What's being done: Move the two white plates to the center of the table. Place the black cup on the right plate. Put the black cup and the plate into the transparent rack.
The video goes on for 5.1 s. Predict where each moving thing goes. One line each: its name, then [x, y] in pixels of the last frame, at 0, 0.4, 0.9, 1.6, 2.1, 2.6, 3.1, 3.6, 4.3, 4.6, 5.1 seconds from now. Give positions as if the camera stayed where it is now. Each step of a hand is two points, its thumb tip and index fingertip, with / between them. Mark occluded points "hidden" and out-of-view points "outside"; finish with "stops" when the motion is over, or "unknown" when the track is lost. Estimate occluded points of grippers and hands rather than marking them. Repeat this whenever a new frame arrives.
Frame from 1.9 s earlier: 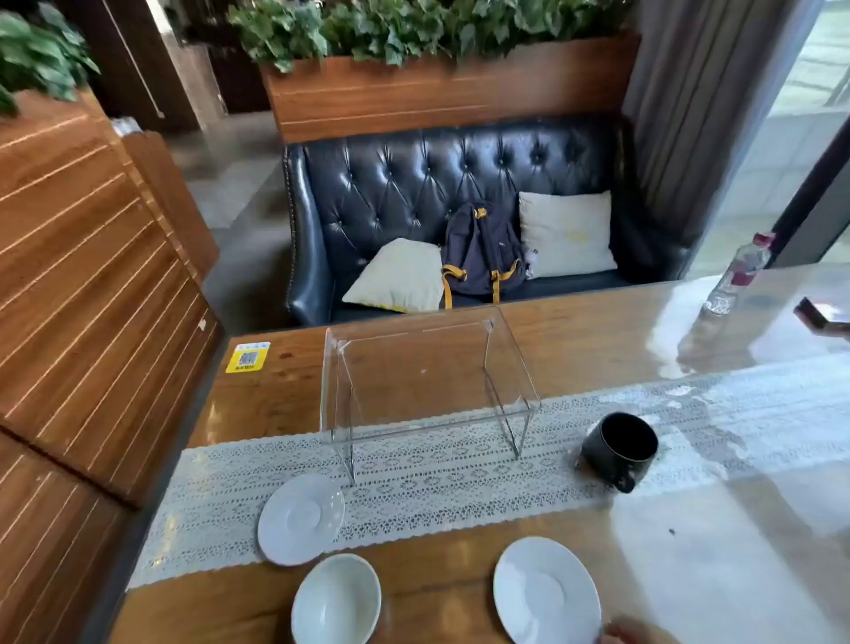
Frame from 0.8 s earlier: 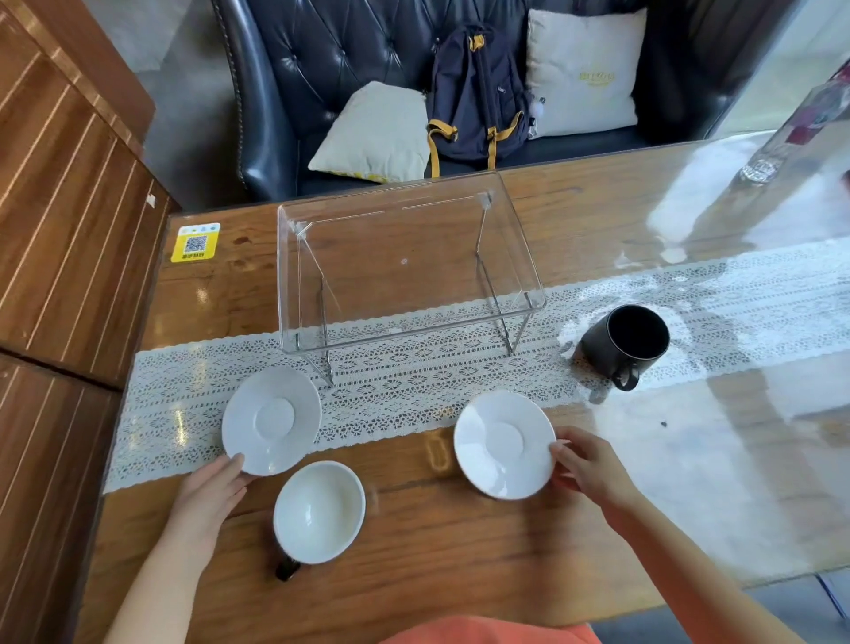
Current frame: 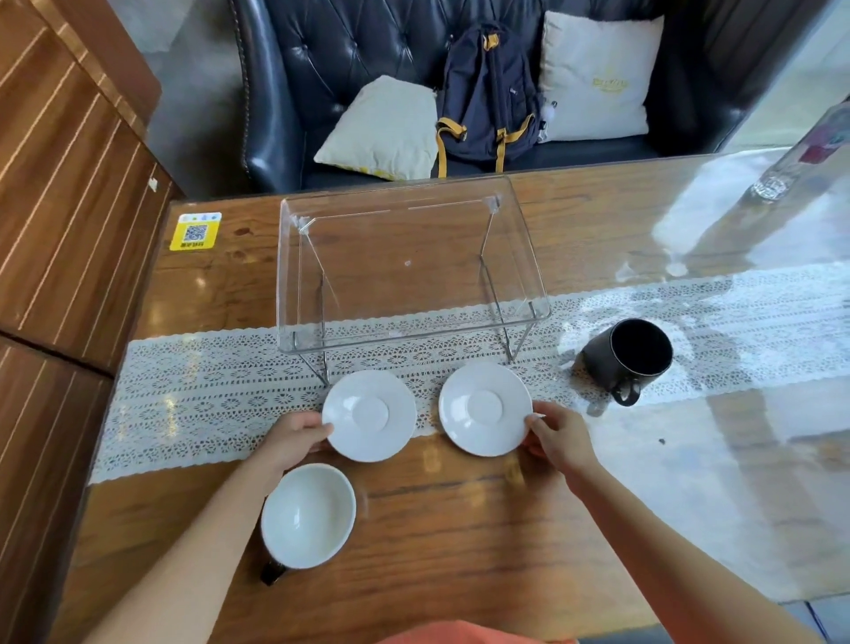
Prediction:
white saucer: [485, 408] [482, 414] [477, 424] [477, 424] [477, 424] [477, 424] [477, 424] [477, 424] [490, 433] [502, 448] [469, 296]
black mug: [628, 357] [628, 357] [628, 357] [623, 355] [600, 382] [489, 400] [485, 400] [488, 402] [489, 407] [509, 416] [473, 259]
wide cup, white inside with black handle: [308, 517] [308, 517] [308, 517] [312, 521] [329, 512] [368, 414] stops
left hand: [331, 427]/[340, 424] [334, 436]/[336, 448] [317, 435]/[323, 452] [329, 569]/[330, 453] [359, 560]/[336, 447] [402, 438]/[352, 367] [412, 433]/[345, 373] [414, 409]/[342, 364] [470, 412]/[460, 385] [491, 429]/[468, 392] [453, 259]/[440, 242]
right hand: [531, 418]/[522, 409] [526, 414]/[515, 413] [518, 413]/[521, 392] [604, 370]/[648, 330] [577, 410]/[615, 347] [478, 433]/[497, 358] [472, 433]/[497, 362] [480, 398]/[516, 357] [518, 403]/[515, 394] [541, 402]/[528, 390] [507, 242]/[493, 252]

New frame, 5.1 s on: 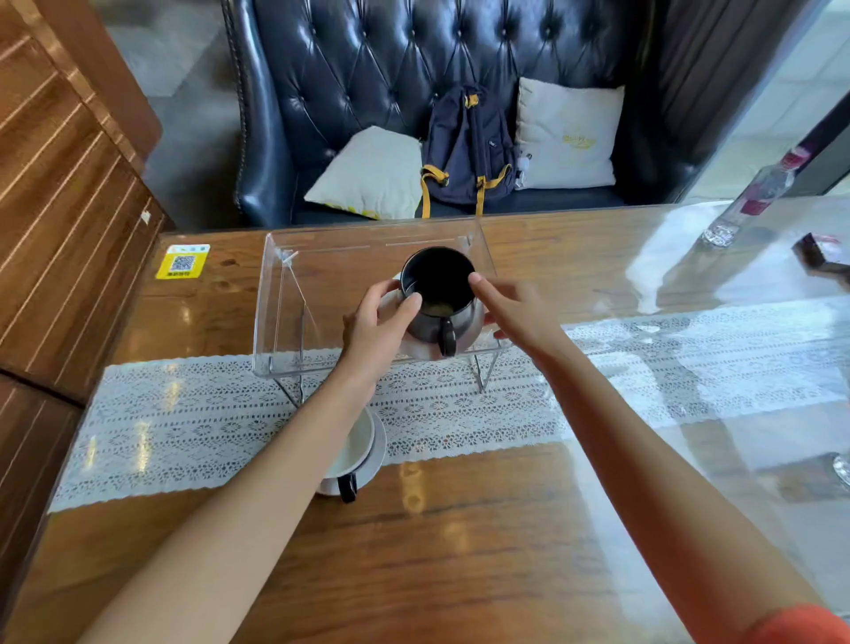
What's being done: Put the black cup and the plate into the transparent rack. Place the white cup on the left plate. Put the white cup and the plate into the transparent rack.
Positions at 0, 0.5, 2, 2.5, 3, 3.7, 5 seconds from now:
white saucer: [345, 455] [345, 455] [335, 461] [330, 484] [320, 322] [317, 336] [316, 302]
white saucer: [432, 323] [441, 310] [449, 312] stops
wide cup, white inside with black handle: [343, 445] [343, 445] [331, 438] [329, 462] [314, 289] [308, 301] [308, 275]
left hand: [419, 290]/[409, 275] [424, 269]/[415, 267] [314, 446]/[294, 428] [313, 483]/[296, 436] [291, 301]/[295, 288] [285, 293]/[269, 281] [270, 312]/[266, 299]
right hand: [469, 276]/[459, 285] [469, 256]/[465, 286] [359, 433]/[369, 425] [367, 468]/[372, 435] [355, 298]/[353, 281] [344, 302]/[350, 310] [338, 349]/[346, 307]

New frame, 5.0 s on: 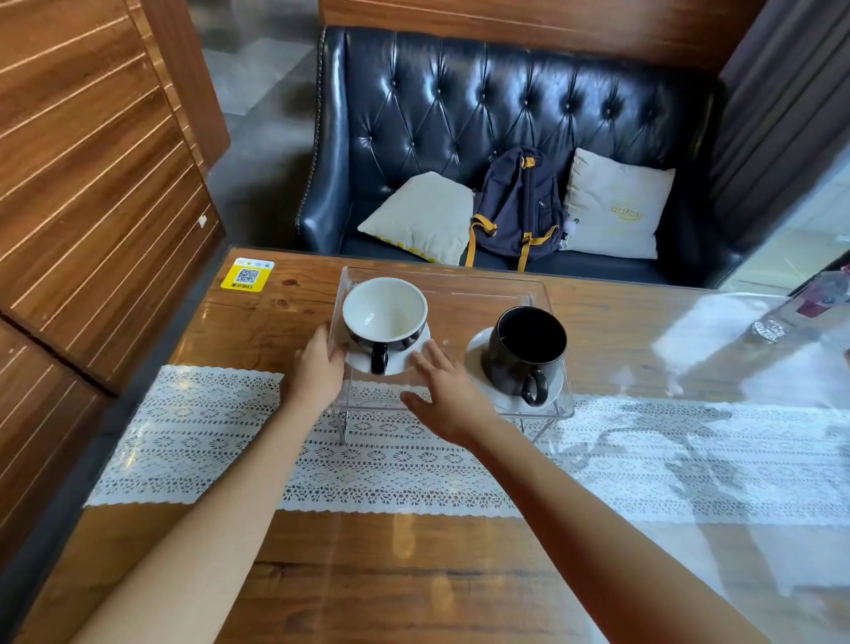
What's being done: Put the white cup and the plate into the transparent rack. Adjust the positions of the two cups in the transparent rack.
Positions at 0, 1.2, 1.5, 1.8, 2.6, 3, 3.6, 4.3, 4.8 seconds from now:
white saucer: [385, 340] [386, 316] stops
white saucer: [513, 372] [513, 372] [513, 372] [513, 372] [512, 324] stops
black mug: [525, 349] [525, 349] [525, 349] [525, 349] [516, 300] stops
wide cup, white inside with black handle: [385, 315] [386, 289] stops
left hand: [340, 343]/[335, 328] [349, 407]/[347, 370] [480, 401]/[457, 345] [507, 387]/[476, 334] [494, 335]/[470, 294] stops
right hand: [402, 391]/[412, 350] [465, 435]/[442, 426] [562, 422]/[552, 397] [549, 425]/[559, 382] [532, 363]/[545, 331] [532, 350]/[553, 316] [510, 344]/[539, 299] [510, 343]/[539, 299] [511, 352]/[551, 302]

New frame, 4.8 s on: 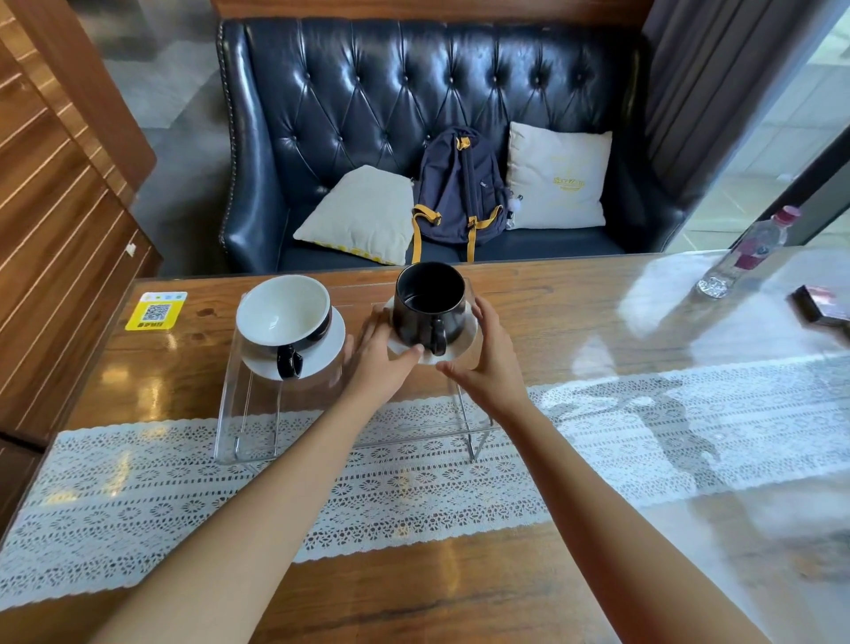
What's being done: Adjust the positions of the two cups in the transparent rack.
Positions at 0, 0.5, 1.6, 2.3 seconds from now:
left hand: [416, 341]/[387, 304] [303, 427]/[293, 381] [279, 369]/[237, 323] [275, 364]/[241, 325]
right hand: [433, 364]/[471, 301] [346, 388]/[368, 320] [291, 358]/[326, 304] [291, 355]/[327, 310]

